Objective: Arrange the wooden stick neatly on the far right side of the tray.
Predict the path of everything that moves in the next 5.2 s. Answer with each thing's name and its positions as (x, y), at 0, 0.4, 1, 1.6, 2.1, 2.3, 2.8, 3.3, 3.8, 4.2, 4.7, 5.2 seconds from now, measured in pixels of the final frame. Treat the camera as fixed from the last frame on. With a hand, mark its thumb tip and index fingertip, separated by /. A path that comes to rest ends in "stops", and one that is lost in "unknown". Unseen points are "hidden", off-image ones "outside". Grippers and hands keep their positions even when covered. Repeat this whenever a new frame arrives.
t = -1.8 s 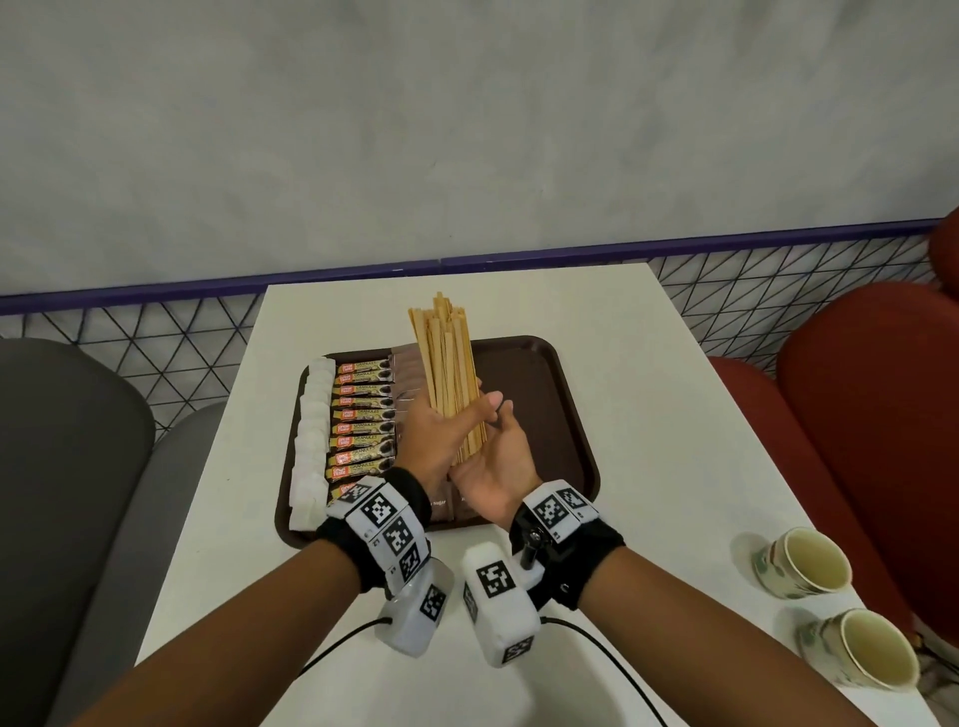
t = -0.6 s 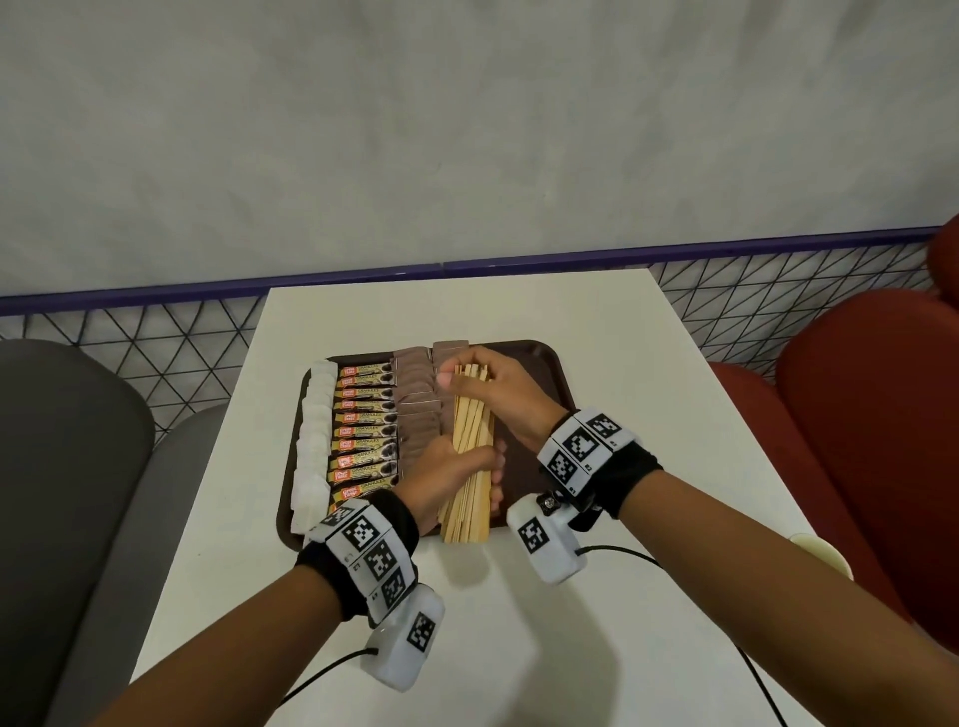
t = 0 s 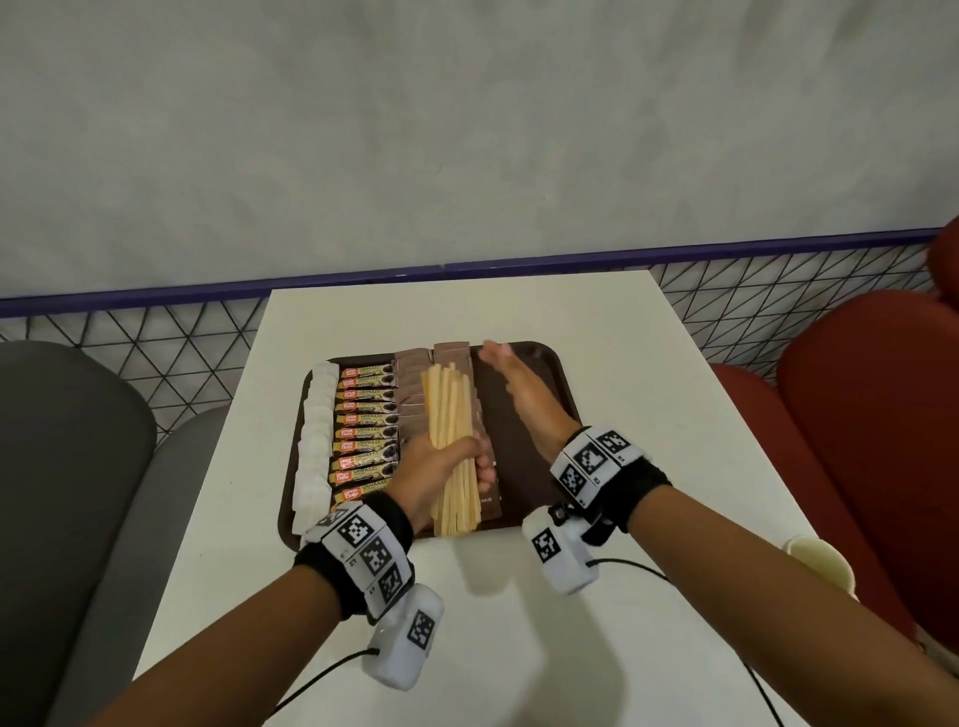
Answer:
bundle of wooden sticks: (453, 447) (448, 375) (490, 433) (531, 440) (542, 430) (542, 425) (549, 431) (542, 432) (535, 437) stops
left hand: (486, 444)/(487, 439) (487, 368)/(471, 356) (515, 440)/(517, 437) (553, 440)/(558, 441) (559, 433)/(563, 423) (557, 429)/(553, 423) (559, 434)/(556, 431) (546, 430)/(542, 422) (532, 438)/(530, 431) (524, 438)/(529, 426) (530, 445)/(506, 428) (478, 389)/(500, 378)
right hand: (501, 346)/(480, 346) (508, 382)/(449, 376) (481, 399)/(482, 381) (514, 399)/(511, 402) (544, 384)/(538, 398) (560, 387)/(543, 402) (560, 395)/(545, 409) (559, 433)/(544, 435) (547, 434)/(538, 426) (545, 435)/(535, 419) (538, 438)/(531, 420) (542, 486)/(516, 487)

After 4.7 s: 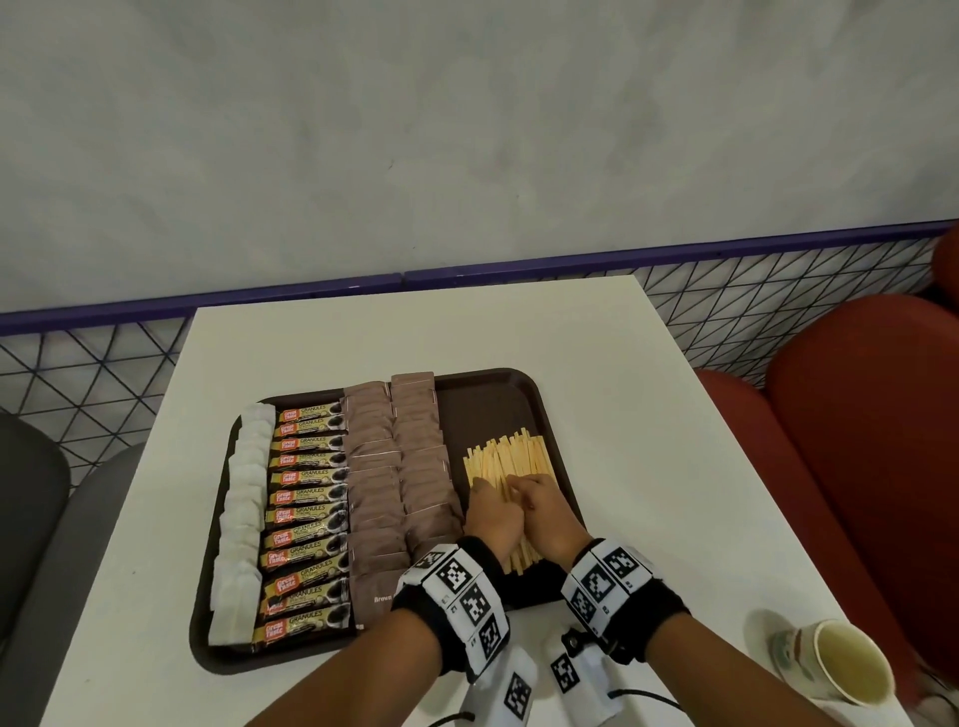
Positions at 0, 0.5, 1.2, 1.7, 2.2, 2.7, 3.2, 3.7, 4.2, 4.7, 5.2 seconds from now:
bundle of wooden sticks: (512, 495) (512, 500) (512, 497) (512, 498) (512, 498) (515, 501) (516, 502) (517, 502) (506, 500) (509, 500) (463, 450)
brown tray with sachets: (385, 513) (385, 513) (385, 513) (385, 513) (385, 513) (385, 513) (385, 513) (385, 513) (385, 513) (385, 513) (343, 447)
left hand: (506, 505)/(478, 479) (442, 441)/(468, 422) (443, 447)/(457, 442) (451, 443)/(484, 418) (459, 442)/(483, 425) (484, 450)/(509, 430) (492, 444)/(515, 419) (498, 442)/(522, 414) (445, 407)/(470, 387) (197, 563)/(195, 528) (162, 551)/(176, 524)
right hand: (515, 497)/(506, 471) (521, 561)/(490, 562) (493, 583)/(469, 569) (520, 577)/(497, 564) (516, 570)/(493, 555) (532, 565)/(515, 550) (538, 564)/(527, 552) (537, 635)/(539, 620) (554, 586)/(537, 571) (564, 524)/(578, 482) (522, 487)/(517, 454)

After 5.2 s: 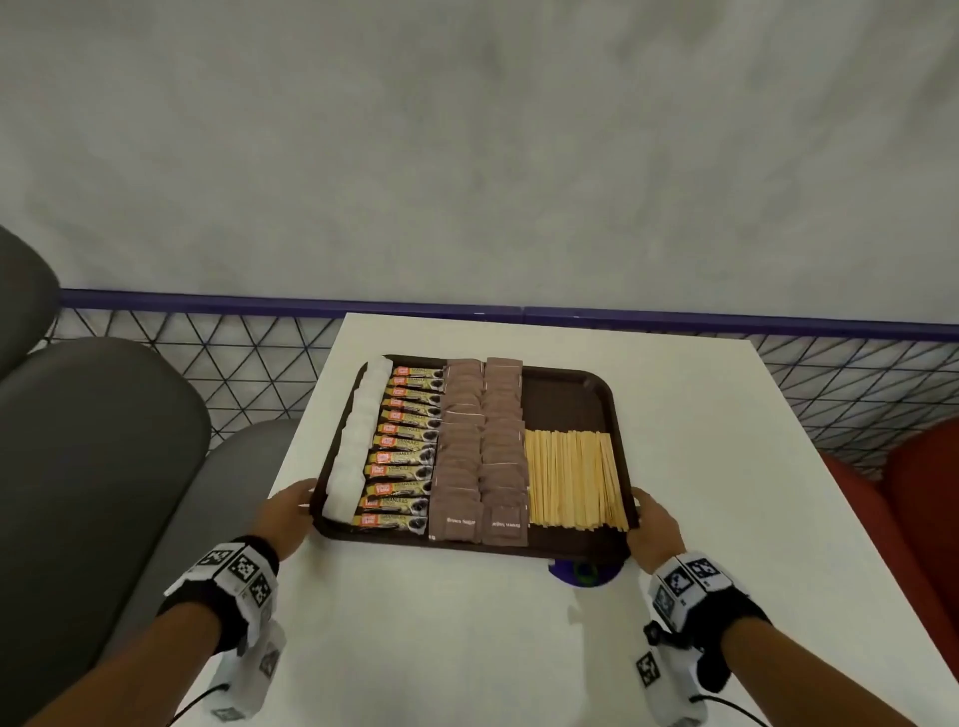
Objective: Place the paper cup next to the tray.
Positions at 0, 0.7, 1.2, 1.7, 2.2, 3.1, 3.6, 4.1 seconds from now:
bundle of wooden sticks: (574, 480) (542, 435) stops
brown tray with sachets: (472, 454) (447, 411) stops
paper cup: outside outside outside outside outside (625, 427) (626, 438) (626, 440)
paper cup: outside outside outside outside outside (643, 387) (617, 382) (608, 382)
left hand: (308, 515)/(318, 494) (292, 472)/(298, 445) (458, 433)/(470, 397) outside (871, 718)/(862, 707) (613, 433)/(608, 427) (637, 446)/(606, 406) (639, 449)/(606, 425)
right hand: (634, 526)/(628, 493) (592, 472)/(590, 444) (700, 512)/(723, 468) outside outside (645, 400)/(655, 357) (613, 389)/(627, 352) (605, 389)/(617, 354)

